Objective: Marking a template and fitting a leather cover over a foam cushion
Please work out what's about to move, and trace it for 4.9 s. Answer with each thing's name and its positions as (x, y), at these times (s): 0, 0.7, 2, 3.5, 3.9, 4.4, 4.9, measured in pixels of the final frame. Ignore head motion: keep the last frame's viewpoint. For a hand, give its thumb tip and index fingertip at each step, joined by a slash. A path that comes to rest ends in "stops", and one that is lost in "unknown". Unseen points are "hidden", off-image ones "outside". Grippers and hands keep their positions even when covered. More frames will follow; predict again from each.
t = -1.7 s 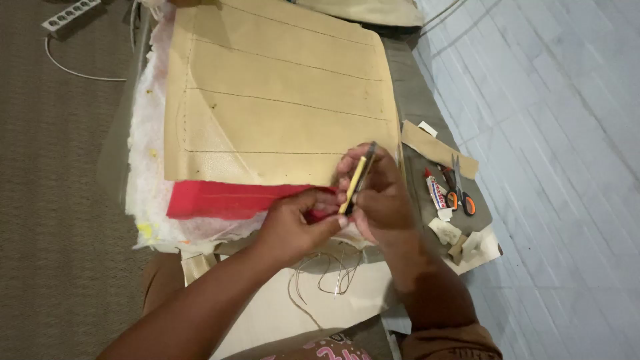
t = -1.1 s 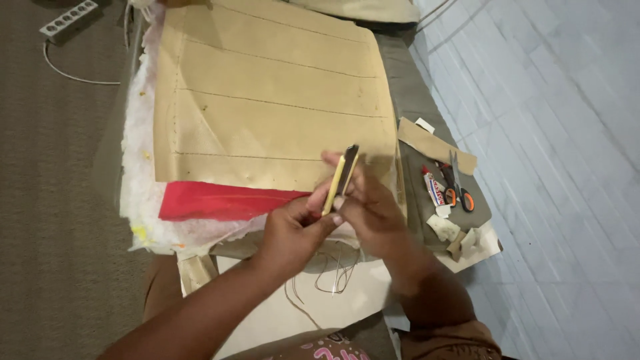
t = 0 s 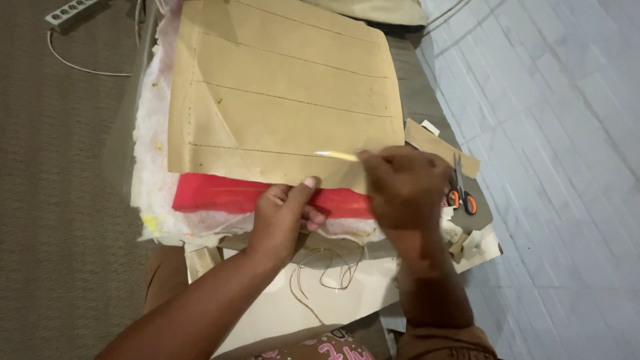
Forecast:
yellow utility knife: (345, 156) (397, 153) (246, 94) (398, 114) (413, 115) (317, 140) (300, 153)
left hand: (312, 179)/(315, 194) (317, 177)/(323, 194) (313, 188)/(318, 213) (314, 179)/(320, 208) (316, 180)/(320, 208) (314, 184)/(324, 207) (312, 183)/(318, 206)
right hand: (366, 161)/(362, 160) (420, 160)/(415, 162) (278, 103)/(260, 97) (418, 118)/(404, 118) (434, 123)/(424, 121) (343, 138)/(330, 142) (322, 164)/(309, 155)

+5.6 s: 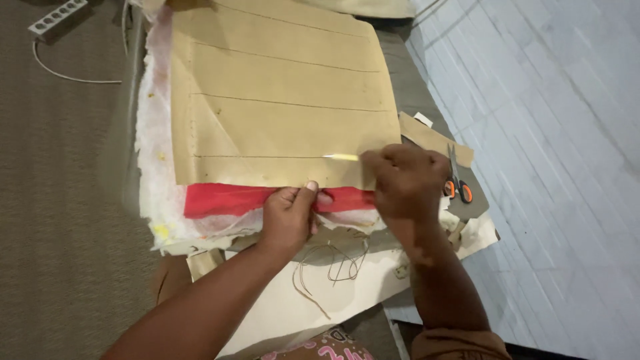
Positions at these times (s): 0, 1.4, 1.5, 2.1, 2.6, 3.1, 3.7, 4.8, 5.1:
yellow utility knife: (349, 157) (229, 48) (249, 50) (314, 63) (352, 69) (387, 76) (353, 58) (215, 157) (217, 132)
left hand: (314, 185)/(327, 203) (295, 182)/(314, 202) (295, 181)/(314, 202) (298, 182)/(317, 203) (298, 182)/(316, 203) (297, 182)/(316, 202) (299, 182)/(316, 203) (303, 190)/(315, 210) (299, 191)/(313, 220)
right hand: (375, 162)/(364, 160) (272, 49)/(242, 45) (272, 48)/(259, 39) (345, 58)/(324, 55) (378, 68)/(360, 67) (422, 94)/(394, 76) (382, 76)/(368, 55) (241, 149)/(236, 154) (245, 136)/(237, 133)

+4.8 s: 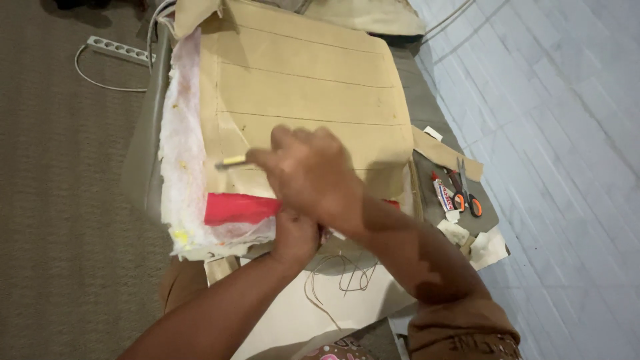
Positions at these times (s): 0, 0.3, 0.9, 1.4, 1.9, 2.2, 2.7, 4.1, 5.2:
yellow utility knife: (238, 161) (241, 138) (273, 58) (275, 157) (294, 107) (304, 71) (309, 112) (331, 149) (355, 124)
right hand: (263, 154)/(257, 159) (268, 142)/(259, 139) (296, 65)/(287, 56) (302, 168)/(290, 158) (321, 120)/(316, 113) (327, 80)/(317, 73) (331, 122)/(323, 116) (354, 160)/(344, 153) (376, 144)/(371, 136)

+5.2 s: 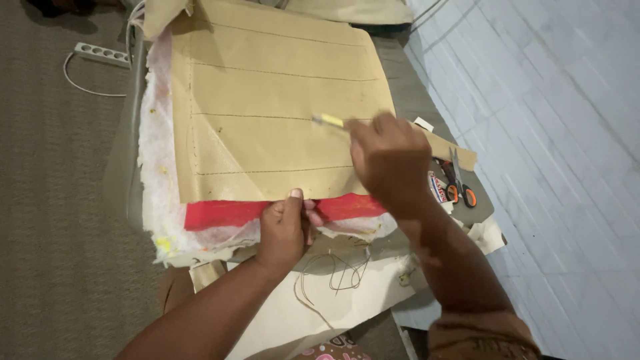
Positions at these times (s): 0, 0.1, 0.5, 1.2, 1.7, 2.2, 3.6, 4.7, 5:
yellow utility knife: (335, 122) (341, 149) (343, 184) (371, 113) (443, 193) (425, 184) stops
foam cushion with tan leather cover: (278, 126) (278, 125) (278, 125) (275, 124) (279, 123) (285, 128) (247, 129) (259, 156) (255, 152)
left hand: (297, 190)/(314, 205) (297, 190)/(314, 206) (296, 190)/(314, 205) (297, 189)/(313, 204) (296, 186)/(315, 198) (301, 254)/(304, 227) (255, 222)/(238, 232) (285, 256)/(274, 225) (296, 250)/(293, 218)
right hand: (360, 140)/(354, 133) (361, 160)/(368, 167) (366, 194)/(364, 193) (382, 123)/(383, 122) (441, 201)/(446, 188) (330, 260)/(339, 227) (374, 142)/(377, 138) (428, 250)/(426, 248) (407, 182)/(414, 169)

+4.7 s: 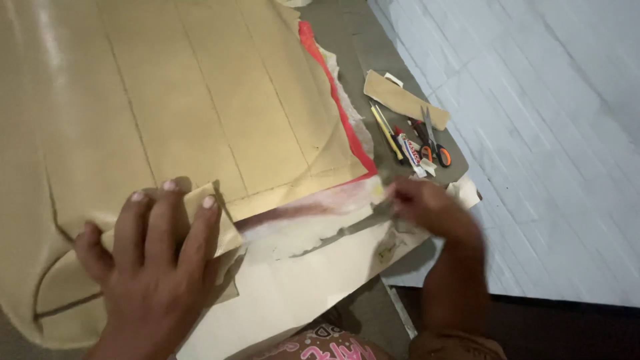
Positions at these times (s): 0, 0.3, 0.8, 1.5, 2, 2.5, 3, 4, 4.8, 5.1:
foam cushion with tan leather cover: (175, 125) (177, 122) (182, 123) (174, 116) (179, 110) (175, 108) (175, 110) (176, 108) (185, 119) (183, 119)
left hand: (224, 238)/(208, 204) (246, 228)/(235, 194) (251, 282)/(239, 215) (213, 236)/(209, 234) (213, 211)/(206, 217) (216, 189)/(213, 189) (263, 175)/(260, 170) (281, 166)/(276, 168) (315, 232)/(315, 179) (322, 191)/(315, 185)
right hand: (396, 211)/(394, 210) (362, 141)/(368, 126) (259, 223)/(257, 227) (258, 190)/(261, 183) (240, 214)/(241, 191) (256, 205)/(260, 180) (281, 180)/(279, 174) (295, 168)/(303, 156) (323, 195)/(329, 190) (331, 194)/(331, 187)

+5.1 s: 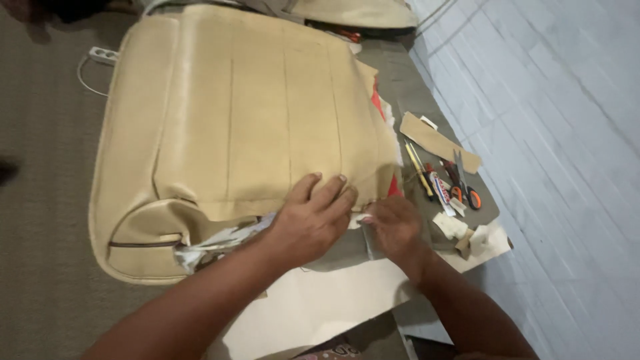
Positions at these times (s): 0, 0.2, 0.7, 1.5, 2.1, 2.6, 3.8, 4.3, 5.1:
foam cushion with tan leather cover: (248, 136) (249, 136) (243, 134) (239, 133) (240, 129) (253, 136) (254, 133) (250, 150) (247, 127)
left hand: (357, 213)/(351, 207) (354, 205)/(352, 197) (310, 238)/(311, 201) (279, 226)/(272, 217) (279, 216)/(271, 216) (184, 93)/(137, 58) (186, 117)/(169, 126) (355, 273)/(317, 246) (295, 216)/(288, 204)
right hand: (364, 218)/(364, 212) (364, 202)/(367, 199) (353, 207)/(353, 196) (302, 222)/(309, 207) (297, 214)/(300, 203) (291, 201)/(274, 194) (342, 158)/(352, 131) (339, 71)/(345, 74) (308, 212)/(298, 172)

